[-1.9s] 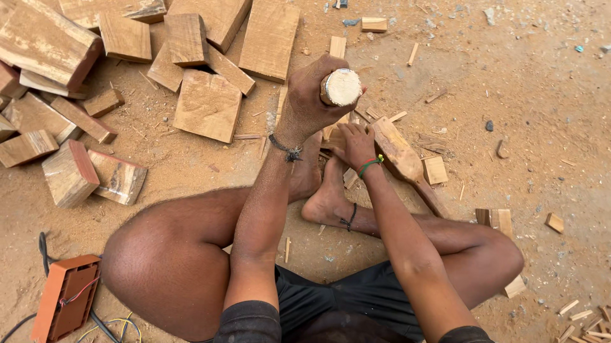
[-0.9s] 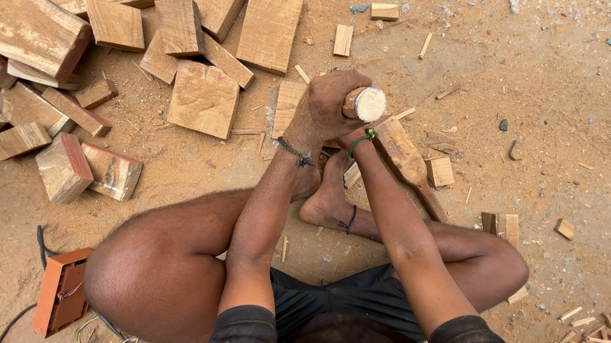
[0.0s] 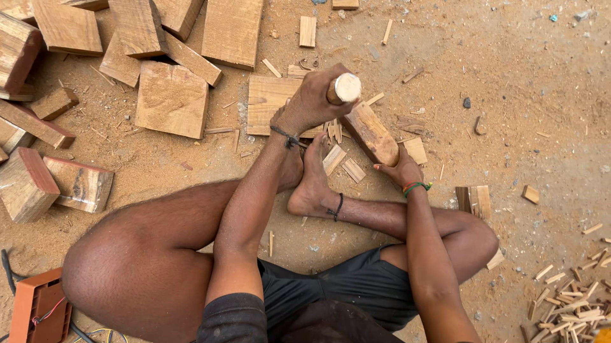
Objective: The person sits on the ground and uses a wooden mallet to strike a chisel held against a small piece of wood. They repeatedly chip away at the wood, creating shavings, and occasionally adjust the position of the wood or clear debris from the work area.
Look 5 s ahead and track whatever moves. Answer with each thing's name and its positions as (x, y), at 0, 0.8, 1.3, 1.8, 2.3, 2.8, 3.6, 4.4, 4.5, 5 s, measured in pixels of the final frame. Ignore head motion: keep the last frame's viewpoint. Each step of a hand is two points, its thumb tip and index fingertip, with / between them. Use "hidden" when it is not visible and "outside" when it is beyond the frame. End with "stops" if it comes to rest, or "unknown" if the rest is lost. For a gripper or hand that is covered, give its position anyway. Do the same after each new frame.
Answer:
wooden-handled chisel: (342, 91) (315, 70) (344, 85) (334, 82) (349, 93) (342, 98) hidden hidden hidden (314, 100)
wooden mallet: (376, 139) (388, 134) (546, 185) (547, 212) (425, 148) (490, 147) (355, 132) (349, 140) (352, 135) (405, 172)
left hand: (359, 103)/(354, 81) (338, 87)/(327, 64) (356, 97)/(349, 77) (349, 102)/(341, 71) (358, 110)/(353, 91) (354, 113)/(347, 93) (345, 119)/(341, 96) (337, 121)/(332, 98) (336, 123)/(332, 105) (333, 109)/(324, 94)
right hand: (375, 167)/(398, 147) (398, 163)/(410, 164) (463, 191)/(482, 188) (454, 202)/(475, 202) (431, 166)/(463, 156) (442, 150)/(482, 134) (387, 155)/(416, 128) (376, 162)/(403, 133) (372, 162)/(399, 137) (371, 188)/(389, 174)

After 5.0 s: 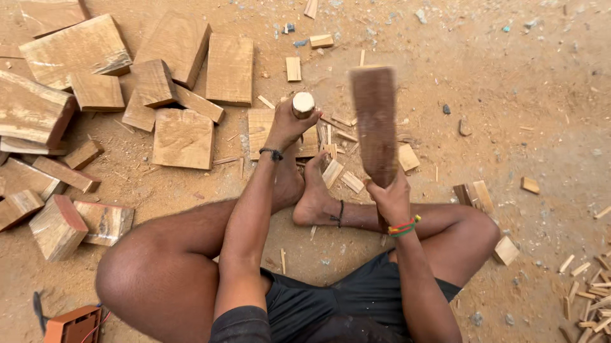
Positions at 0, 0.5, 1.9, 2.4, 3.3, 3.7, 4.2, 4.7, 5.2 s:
wooden-handled chisel: (303, 107) (320, 106) (295, 96) (302, 113) (312, 103) (312, 104) (304, 107) (291, 112) (258, 77)
wooden mallet: (378, 133) (395, 173) (448, 80) (359, 98) (428, 90) (459, 77) (370, 79) (363, 107) (398, 121)
left hand: (321, 112)/(311, 101) (336, 113)/(326, 100) (315, 108)/(306, 92) (320, 124)/(314, 106) (326, 115)/(319, 98) (326, 115)/(319, 98) (319, 117)/(311, 103) (305, 119)/(296, 104) (281, 76)/(264, 67)
right hand: (367, 177)/(381, 161) (378, 216)/(386, 212) (391, 149)/(422, 133) (386, 150)/(407, 123) (407, 153)/(435, 136) (403, 139)/(437, 121) (374, 135)/(400, 116) (376, 150)/(397, 135) (409, 149)/(418, 145)

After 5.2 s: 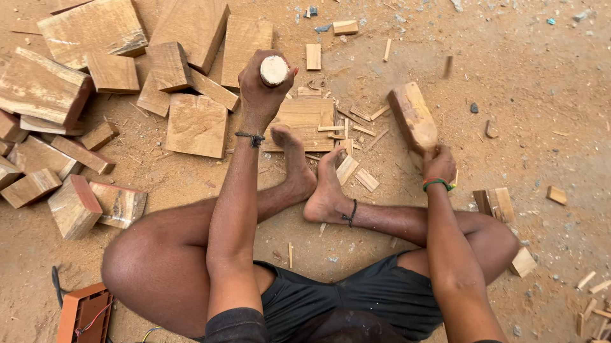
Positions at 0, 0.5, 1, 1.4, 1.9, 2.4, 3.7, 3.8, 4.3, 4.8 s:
wooden-handled chisel: (273, 72) (312, 95) (324, 118) (223, 112) (230, 144) (224, 148) (218, 148) (216, 147) (212, 140) (209, 137)
bunch of split wood sticks: hidden hidden hidden hidden hidden (388, 115) (327, 111) (331, 117) (343, 137) (361, 145)
left hand: (297, 72)/(280, 62) (322, 103)/(316, 85) (315, 116)/(302, 109) (257, 130)/(251, 104) (251, 168)/(255, 149) (247, 173)/(251, 152) (240, 167)/(243, 148) (238, 166)/(242, 144) (237, 161)/(240, 139) (234, 158)/(239, 133)
right hand: (426, 154)/(436, 150) (402, 156)/(405, 151) (405, 161)/(407, 156) (380, 156)/(384, 150) (355, 131)/(359, 122) (378, 116)/(385, 115) (331, 106)/(323, 107) (336, 110)/(327, 110) (339, 140)/(349, 133) (357, 151)/(362, 150)

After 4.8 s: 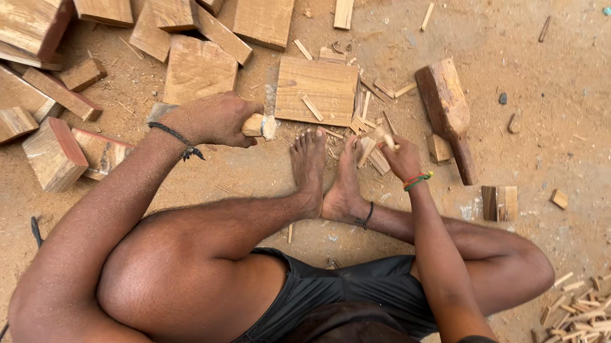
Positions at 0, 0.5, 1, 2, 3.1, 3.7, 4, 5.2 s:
wooden-handled chisel: (223, 122) (221, 126) (217, 125) (224, 126) (213, 122) (207, 122) (210, 120) (218, 118)
bunch of split wood sticks: (384, 139) (339, 121) (353, 141) (376, 139) (321, 99) (326, 96) (341, 94) outside
left hand: (251, 149)/(257, 120) (249, 151)/(254, 121) (245, 151)/(248, 121) (236, 148)/(235, 115) (243, 149)/(242, 118) (236, 148)/(237, 119) (234, 144)/(233, 119) (233, 148)/(228, 104)
right hand: (379, 145)/(384, 144) (331, 124)/(342, 118) (349, 149)/(358, 138) (366, 141)/(370, 139) (317, 101)/(325, 100) (322, 103)/(333, 97) (335, 101)/(332, 105) (563, 243)/(574, 257)

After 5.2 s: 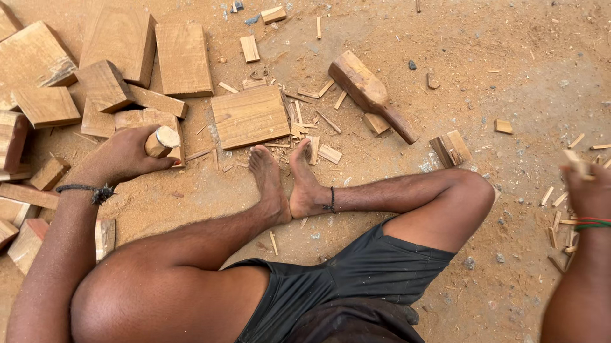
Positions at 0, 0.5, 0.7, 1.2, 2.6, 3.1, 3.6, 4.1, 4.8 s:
wooden-handled chisel: (156, 145) (176, 118) (157, 115) (152, 125) (193, 106) (187, 108) (176, 115) (149, 99) (253, 28)
wooden mallet: (366, 90) (366, 90) (366, 90) (366, 90) (366, 90) (366, 90) (366, 90) (373, 81) (368, 73)
small flat wood piece: hidden hidden hidden hidden (280, 102) (256, 87) (257, 71) (274, 104) (274, 104)
left hand: (176, 166)/(163, 132) (192, 142)/(186, 107) (176, 140)/(165, 108) (170, 141)/(162, 124) (215, 130)/(204, 97) (207, 130)/(195, 99) (195, 134)/(181, 103) (173, 118)/(154, 93) (283, 31)/(264, 16)
right hand: (494, 160)/(508, 168) (460, 146)/(471, 143) (424, 123)/(432, 116) (307, 48)/(317, 49) (294, 114)/(293, 107) (281, 113)/(277, 104) (280, 114)/(279, 105) (372, 111)/(398, 91) (374, 94)/(370, 102)

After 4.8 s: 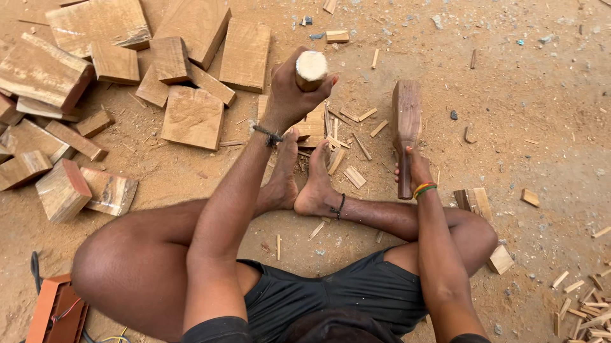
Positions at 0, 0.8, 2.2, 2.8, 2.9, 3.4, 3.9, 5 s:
wooden-handled chisel: (308, 73) (334, 111) (329, 115) (326, 112) (328, 112) (327, 121) hidden (325, 111)
wooden mallet: (407, 126) (395, 172) (413, 146) (499, 115) (494, 115) (385, 106) (354, 122) (383, 174)
left hand: (335, 81)/(321, 64) (349, 119)/(340, 101) (345, 126)/(339, 105) (343, 122)/(333, 104) (343, 122)/(333, 107) (341, 130)/(334, 113) (336, 139)/(330, 122) (341, 118)/(331, 108)
right hand: (409, 147)/(402, 154) (374, 203)/(373, 205) (382, 198)/(389, 196) (423, 174)/(437, 174) (419, 172)/(430, 174) (394, 167)/(415, 156) (389, 172)/(408, 162) (375, 217)/(386, 211)

